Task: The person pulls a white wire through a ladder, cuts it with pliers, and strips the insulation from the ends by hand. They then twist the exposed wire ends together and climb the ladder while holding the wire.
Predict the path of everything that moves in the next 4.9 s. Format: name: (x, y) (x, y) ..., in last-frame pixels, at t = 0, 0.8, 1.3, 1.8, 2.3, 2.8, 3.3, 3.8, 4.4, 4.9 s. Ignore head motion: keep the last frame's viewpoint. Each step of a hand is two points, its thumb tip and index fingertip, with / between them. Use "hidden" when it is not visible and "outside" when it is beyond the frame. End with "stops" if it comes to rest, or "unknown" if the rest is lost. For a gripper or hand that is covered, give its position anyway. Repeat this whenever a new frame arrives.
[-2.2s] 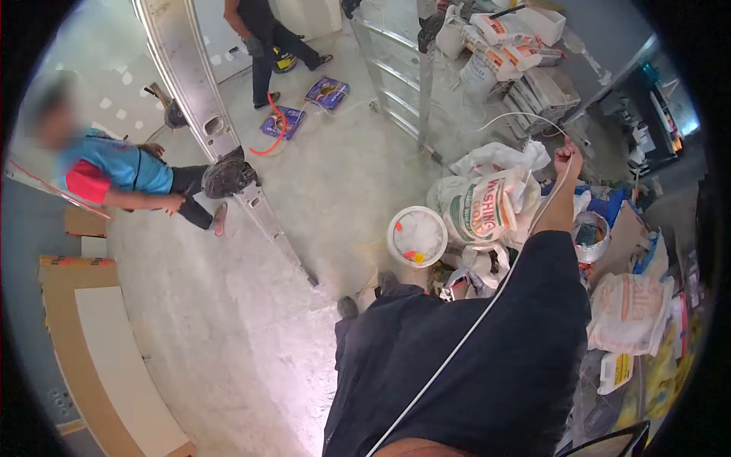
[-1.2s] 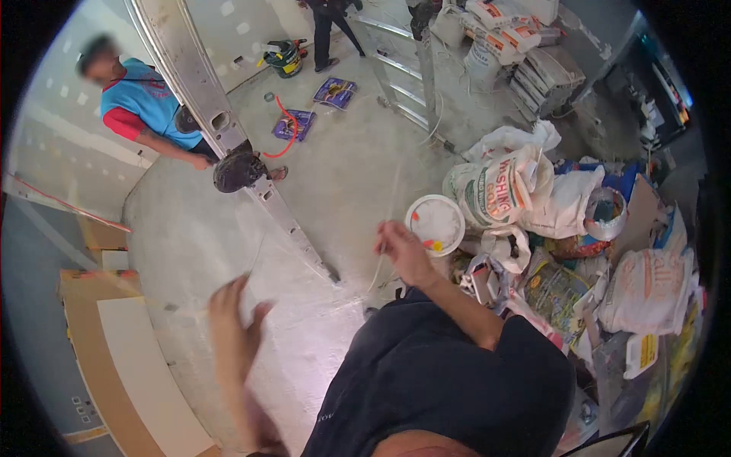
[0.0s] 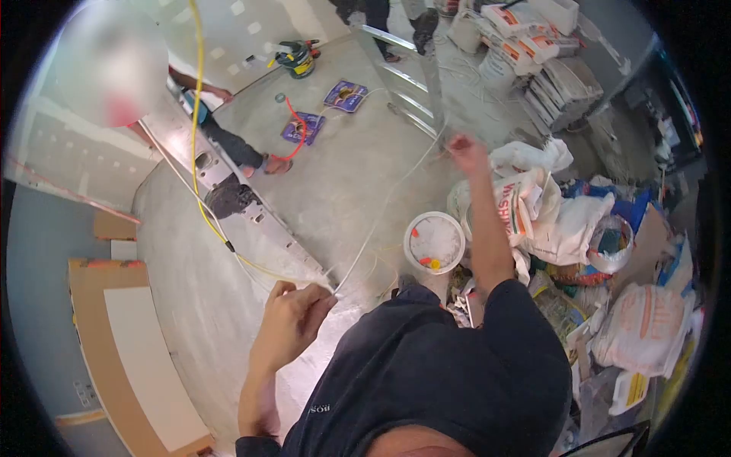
white wire: (363, 249) hidden hidden hidden (454, 195) (440, 185) (471, 68) (573, 178) (406, 279) (410, 293)

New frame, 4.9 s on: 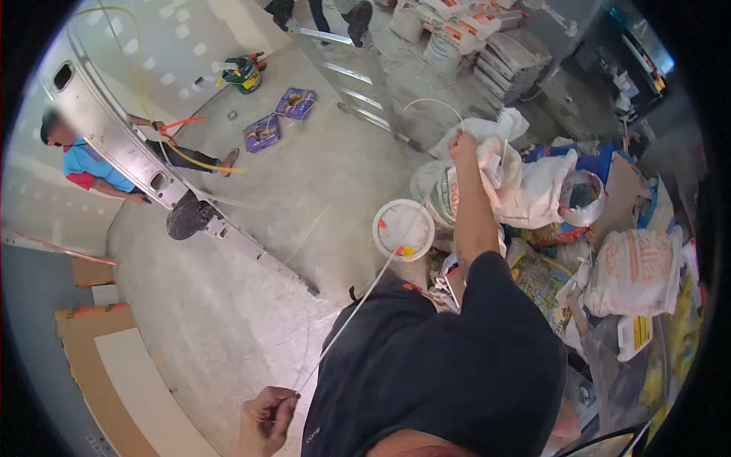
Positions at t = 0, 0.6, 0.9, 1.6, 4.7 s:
white wire: (379, 278) hidden hidden (452, 305) (416, 331)

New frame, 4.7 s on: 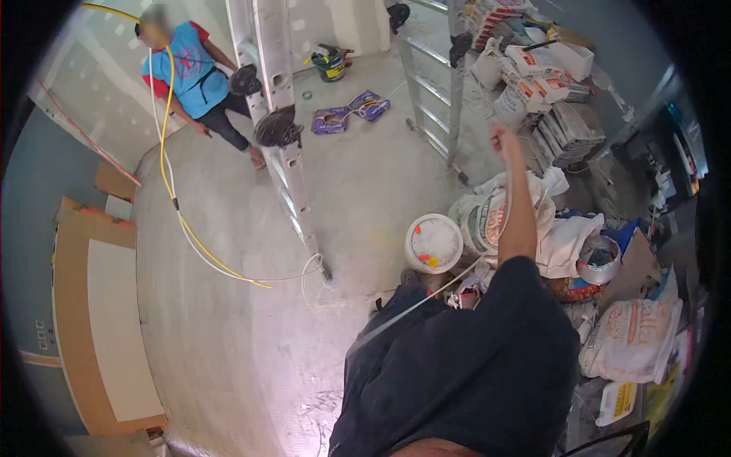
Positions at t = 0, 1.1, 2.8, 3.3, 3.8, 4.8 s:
white wire: (457, 278) (449, 147) hidden (506, 232) (476, 188) (435, 140)
left hand: (272, 455)/(273, 456) (453, 137)/(456, 142) unknown
right hand: (494, 125)/(490, 124) (472, 144)/(467, 155) unknown

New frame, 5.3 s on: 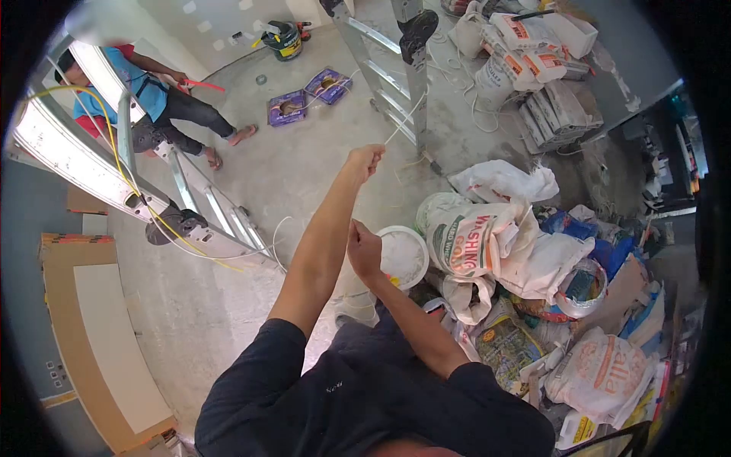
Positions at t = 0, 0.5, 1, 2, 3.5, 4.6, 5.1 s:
white wire: (368, 177) (367, 172) (364, 168) (356, 175) (291, 369) (286, 401) outside
yellow wire: (115, 154) (115, 154) (115, 154) (115, 154) (164, 189) hidden hidden
left hand: (384, 147)/(381, 153) (382, 144)/(379, 151) (378, 140)/(375, 147) (379, 143)/(376, 148) (198, 284)/(212, 273) outside outside
right hand: (351, 224)/(349, 221) (350, 222)/(348, 220) (348, 220)/(348, 218) (347, 220)/(346, 214) (353, 345)/(357, 335) (333, 403)/(337, 404) outside

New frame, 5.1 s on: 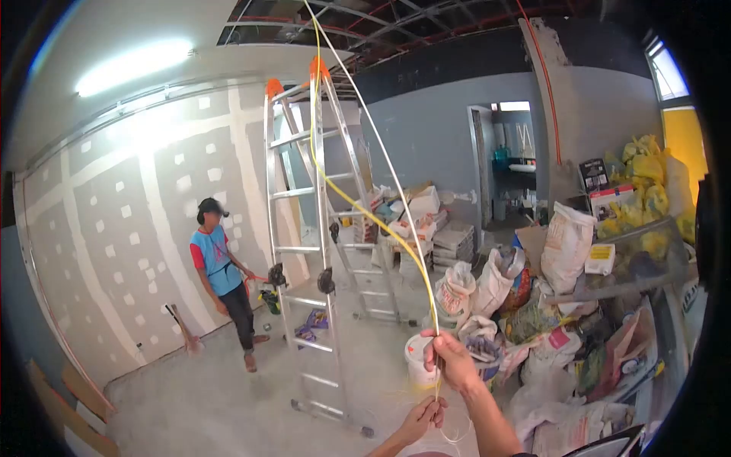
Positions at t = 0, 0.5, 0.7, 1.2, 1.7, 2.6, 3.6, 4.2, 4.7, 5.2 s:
white wire: (436, 343) (376, 409) (371, 442) outside outside outside (204, 365) (245, 285) (227, 229) (226, 226)
yellow wire: (365, 214) (338, 252) (346, 254) (321, 346) (286, 322) (253, 286) (216, 298) (271, 218) (250, 217) (239, 212)
left hand: (437, 404)/(446, 406) (328, 275)/(351, 256) (341, 282)/(367, 272) (314, 341)/(337, 350) (246, 348)/(261, 356) (188, 308)/(207, 316) (197, 341)/(205, 341) (238, 304)/(243, 306) (222, 161)/(232, 161) (230, 142)/(231, 145)
right hand: (438, 339)/(423, 337) (377, 403)/(367, 386) (370, 439)/(359, 418) outside outside outside (211, 348)/(221, 346) (241, 297)/(241, 298) (233, 289)/(234, 293) (232, 293)/(232, 296)

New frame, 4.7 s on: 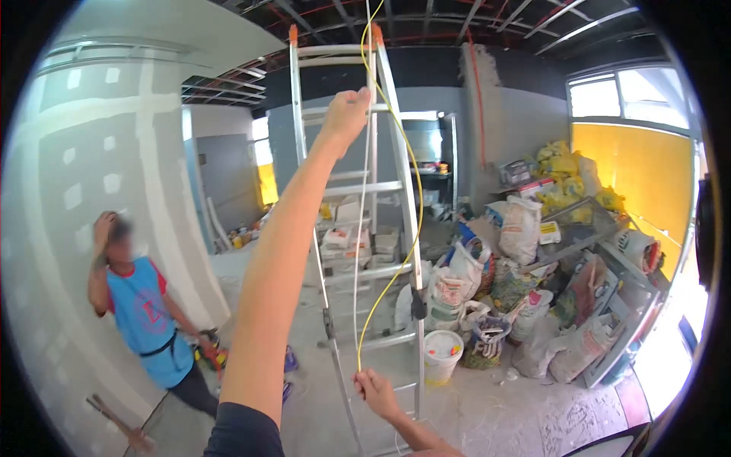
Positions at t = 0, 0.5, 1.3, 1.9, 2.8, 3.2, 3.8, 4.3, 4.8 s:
white wire: (359, 251) (346, 244) (296, 259) (305, 292) (302, 277) (307, 278) (319, 261) (356, 371) (345, 449)
yellow wire: (419, 217) (414, 207) (354, 242) (319, 265) (307, 261) (309, 250) (320, 242) (367, 334) (355, 362)
left hand: (367, 90)/(362, 101) (349, 64)/(352, 71) (311, 71)/(316, 75) (322, 59)/(325, 63) (318, 67)/(323, 70) (315, 58)/(319, 62) (319, 59)/(327, 61) (354, 329)/(357, 347) (343, 425)/(344, 438)
right hand: (362, 374)/(354, 380) (359, 383)/(352, 388) (301, 389)/(294, 394) (311, 419)/(309, 420) (315, 419)/(312, 422) (323, 412)/(320, 414) (333, 424)/(332, 421) (359, 426)/(358, 425) outside

